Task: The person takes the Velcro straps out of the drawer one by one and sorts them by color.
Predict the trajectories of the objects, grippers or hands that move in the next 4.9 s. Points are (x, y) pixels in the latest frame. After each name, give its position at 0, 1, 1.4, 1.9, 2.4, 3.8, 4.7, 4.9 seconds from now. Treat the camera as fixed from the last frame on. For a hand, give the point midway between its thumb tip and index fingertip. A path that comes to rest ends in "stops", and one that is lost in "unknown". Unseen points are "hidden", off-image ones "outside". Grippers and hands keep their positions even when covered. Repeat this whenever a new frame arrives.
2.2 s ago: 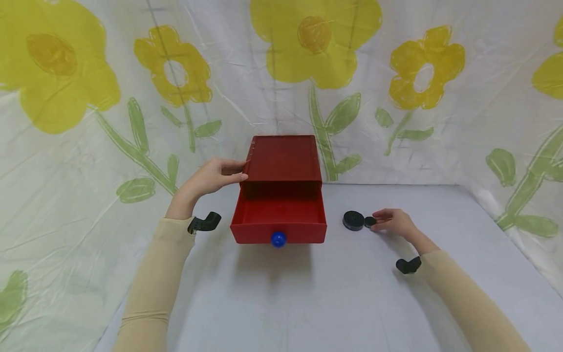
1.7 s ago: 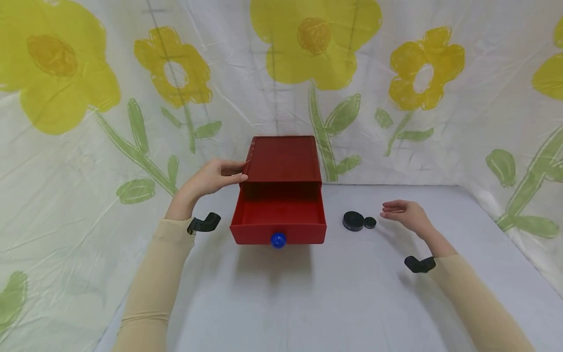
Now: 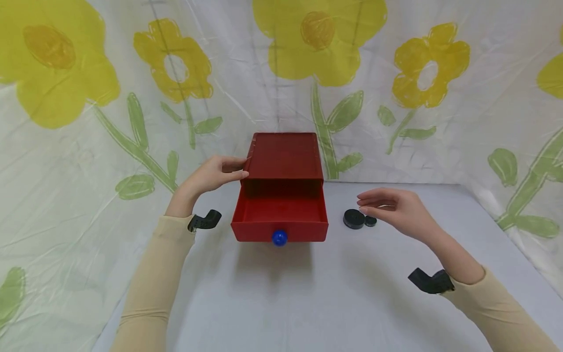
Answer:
red drawer with blue knob: (280, 217) (280, 217) (280, 217) (280, 217) (280, 217) (279, 197) (281, 190) (281, 190)
right hand: (358, 206) (311, 234) (293, 248) (283, 253) (277, 249) (276, 215) (277, 201) (278, 200)

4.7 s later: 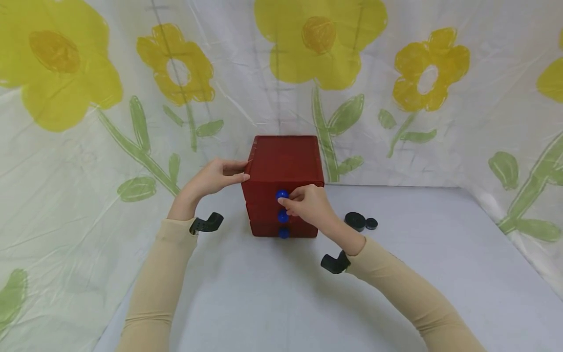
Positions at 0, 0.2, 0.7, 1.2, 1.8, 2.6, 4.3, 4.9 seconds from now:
red drawer with blue knob: (278, 213) (278, 213) (278, 213) (278, 213) (281, 212) (281, 213) (283, 229) (283, 236)
right hand: (278, 203) (279, 202) (283, 206) (284, 221) (279, 225) (279, 224) (279, 249) (280, 258)

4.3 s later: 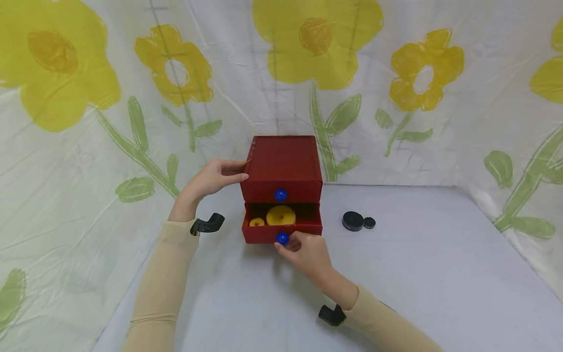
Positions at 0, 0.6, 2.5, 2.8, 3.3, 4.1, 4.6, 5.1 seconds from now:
red drawer with blue knob: (281, 228) (282, 235) (281, 246) stops
large yellow Velcro roll: (281, 216) (281, 216) (281, 216) (281, 216) (281, 216) (281, 216) (281, 216) (274, 233)
right hand: (278, 248) (279, 257) (279, 268) (282, 262) (289, 233) (275, 222) (273, 226) (275, 231)

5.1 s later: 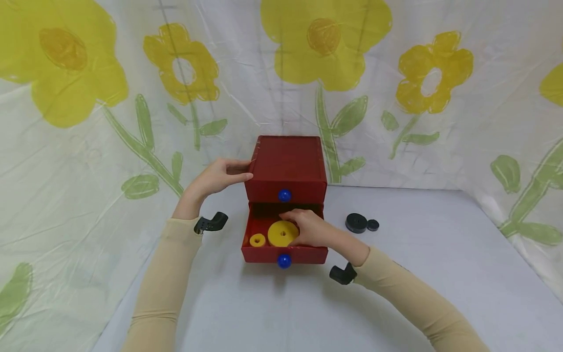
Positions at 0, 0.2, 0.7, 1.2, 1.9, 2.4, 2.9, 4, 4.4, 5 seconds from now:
large yellow Velcro roll: (282, 234) (282, 234) (282, 234) (282, 229) (291, 225) (300, 224) (314, 220) (344, 221) (351, 227) (356, 235)
right hand: (279, 231) (279, 232) (279, 232) (278, 228) (288, 224) (298, 223) (313, 219) (340, 221) (348, 226) (353, 236)

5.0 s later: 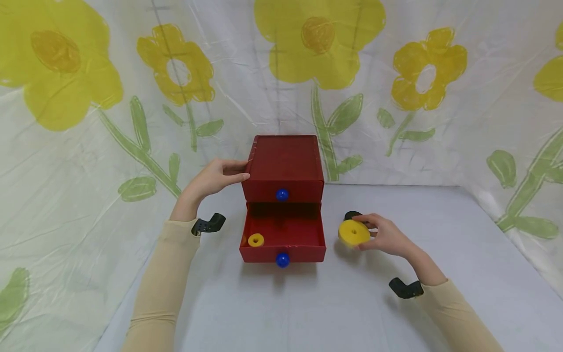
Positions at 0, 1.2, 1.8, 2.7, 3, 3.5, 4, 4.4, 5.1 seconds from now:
right hand: (351, 234) (355, 242) (355, 242) (359, 241) (360, 241) (359, 234) (343, 227) (321, 224) (292, 222)

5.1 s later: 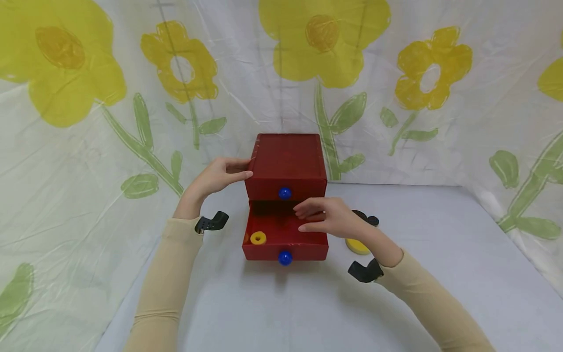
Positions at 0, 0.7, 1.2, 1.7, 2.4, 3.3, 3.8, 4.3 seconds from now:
small yellow Velcro roll: (258, 238) (258, 238) (258, 238) (258, 238) (258, 239) (261, 236) (270, 232) (286, 225)
right hand: (295, 221) (267, 224) (259, 228) (256, 233) (255, 239) (259, 238) (266, 234) (282, 226)

